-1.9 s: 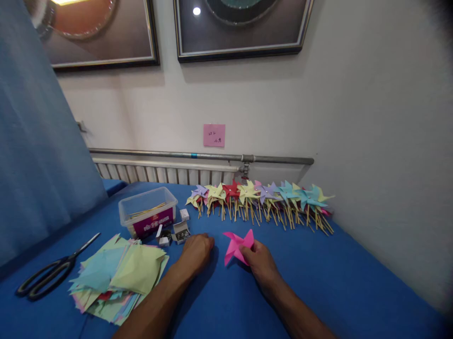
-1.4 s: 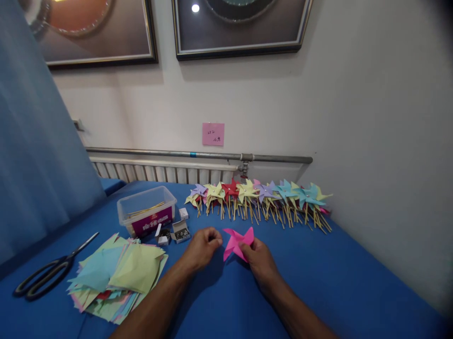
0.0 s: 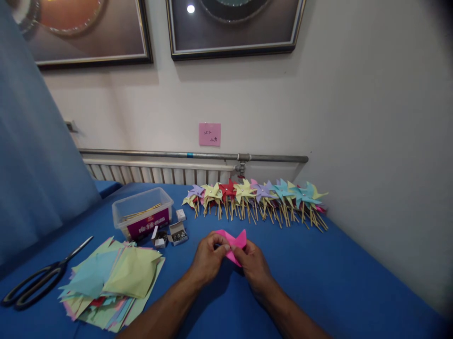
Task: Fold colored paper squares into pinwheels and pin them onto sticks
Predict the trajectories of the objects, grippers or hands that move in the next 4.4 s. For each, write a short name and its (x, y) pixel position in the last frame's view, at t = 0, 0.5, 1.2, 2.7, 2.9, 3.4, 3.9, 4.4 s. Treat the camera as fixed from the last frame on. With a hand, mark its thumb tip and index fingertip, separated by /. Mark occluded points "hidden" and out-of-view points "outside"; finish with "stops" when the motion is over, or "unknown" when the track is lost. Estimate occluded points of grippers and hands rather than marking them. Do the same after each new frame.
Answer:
left hand: (227, 245)/(227, 250) (228, 245)/(227, 249) (229, 245)/(226, 248) (227, 246)/(225, 247) (227, 246)/(226, 248) (225, 245)/(223, 243) (227, 238)/(221, 238) (231, 247)/(225, 248)
right hand: (230, 244)/(232, 248) (229, 242)/(232, 247) (229, 243)/(231, 248) (228, 243)/(231, 249) (228, 243)/(231, 248) (229, 244)/(228, 247) (232, 240)/(229, 238) (228, 245)/(232, 242)

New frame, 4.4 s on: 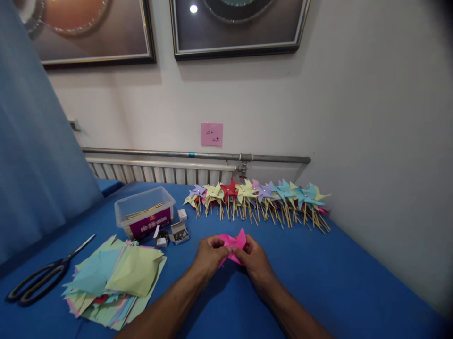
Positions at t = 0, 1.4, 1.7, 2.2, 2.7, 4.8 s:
left hand: (233, 247)/(227, 249) (231, 247)/(226, 250) (231, 247)/(226, 250) (233, 246)/(230, 249) (229, 248)/(223, 251) (165, 185)/(163, 192)

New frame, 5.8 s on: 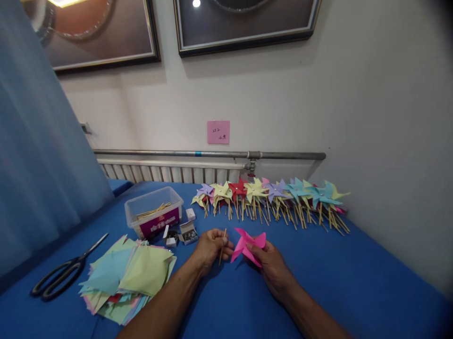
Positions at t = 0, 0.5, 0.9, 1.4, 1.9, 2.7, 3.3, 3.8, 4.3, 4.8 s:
thin wooden stick: (222, 247) (227, 242) (234, 245) hidden hidden hidden hidden hidden hidden hidden
left hand: (230, 238)/(227, 238) (230, 238)/(231, 239) (236, 246)/(234, 249) (238, 252)/(236, 254) (238, 252)/(237, 255) stops

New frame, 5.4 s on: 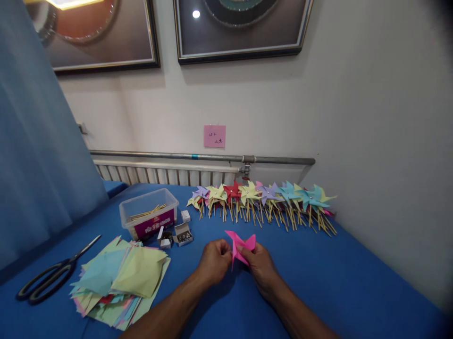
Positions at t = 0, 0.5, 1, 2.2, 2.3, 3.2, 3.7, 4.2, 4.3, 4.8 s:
pink paper pinwheel: (240, 248) (240, 247) (239, 247) (239, 247) (239, 247) (242, 245) (239, 247) (240, 246) (239, 246) (231, 236)
thin wooden stick: hidden hidden hidden hidden hidden hidden (231, 272) (231, 272) (231, 272) (229, 260)
left hand: (230, 253)/(229, 257) (231, 252)/(229, 257) (230, 252)/(229, 257) (229, 253)/(229, 258) (229, 253)/(229, 258) (234, 256)/(232, 259) (239, 258)/(234, 262) (237, 258)/(233, 263) (236, 259)/(233, 263) (238, 247)/(228, 250)
right hand: (235, 245)/(240, 249) (236, 245)/(239, 244) (236, 245)/(238, 244) (236, 244)/(239, 246) (236, 244)/(239, 246) (239, 242)/(241, 242) (237, 243)/(237, 244) (236, 244)/(238, 244) (236, 244)/(238, 244) (241, 236)/(240, 240)

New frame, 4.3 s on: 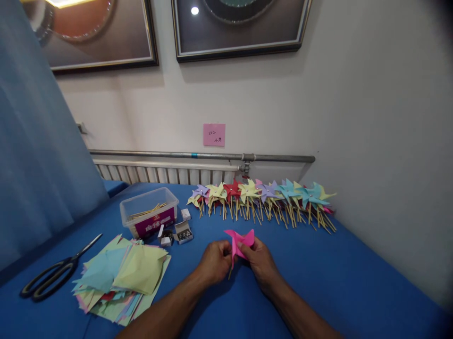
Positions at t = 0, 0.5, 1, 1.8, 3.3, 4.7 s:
pink paper pinwheel: (239, 244) (231, 234) (229, 229) (232, 228) (231, 220) (231, 221)
thin wooden stick: (231, 269) (229, 257) (227, 252) (231, 247) (230, 241) (232, 237)
left hand: (236, 256)/(233, 260) (238, 244)/(228, 247) (235, 239)/(225, 243) (227, 233)/(222, 240) (233, 242)/(229, 244) (234, 246)/(231, 245)
right hand: (236, 242)/(238, 241) (241, 234)/(240, 237) (227, 256)/(228, 263) (229, 250)/(233, 258) stops

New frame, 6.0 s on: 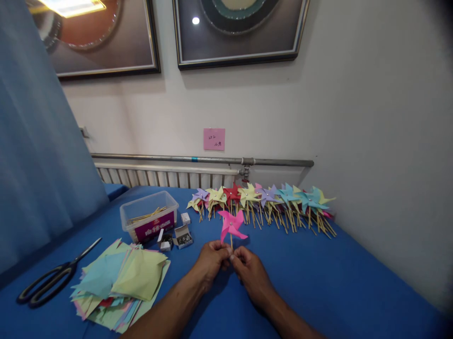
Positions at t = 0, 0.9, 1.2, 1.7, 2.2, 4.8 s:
pink paper pinwheel: (231, 225) (230, 226) (230, 225) (231, 226) (231, 225) (201, 193)
small metal pin: (231, 224) (230, 225) (230, 224) (231, 225) (230, 224) (201, 193)
left hand: (233, 251)/(230, 252) (232, 252)/(229, 253) (231, 251)/(228, 252) (235, 250)/(229, 253) (234, 250)/(229, 254) (203, 205)/(196, 204)

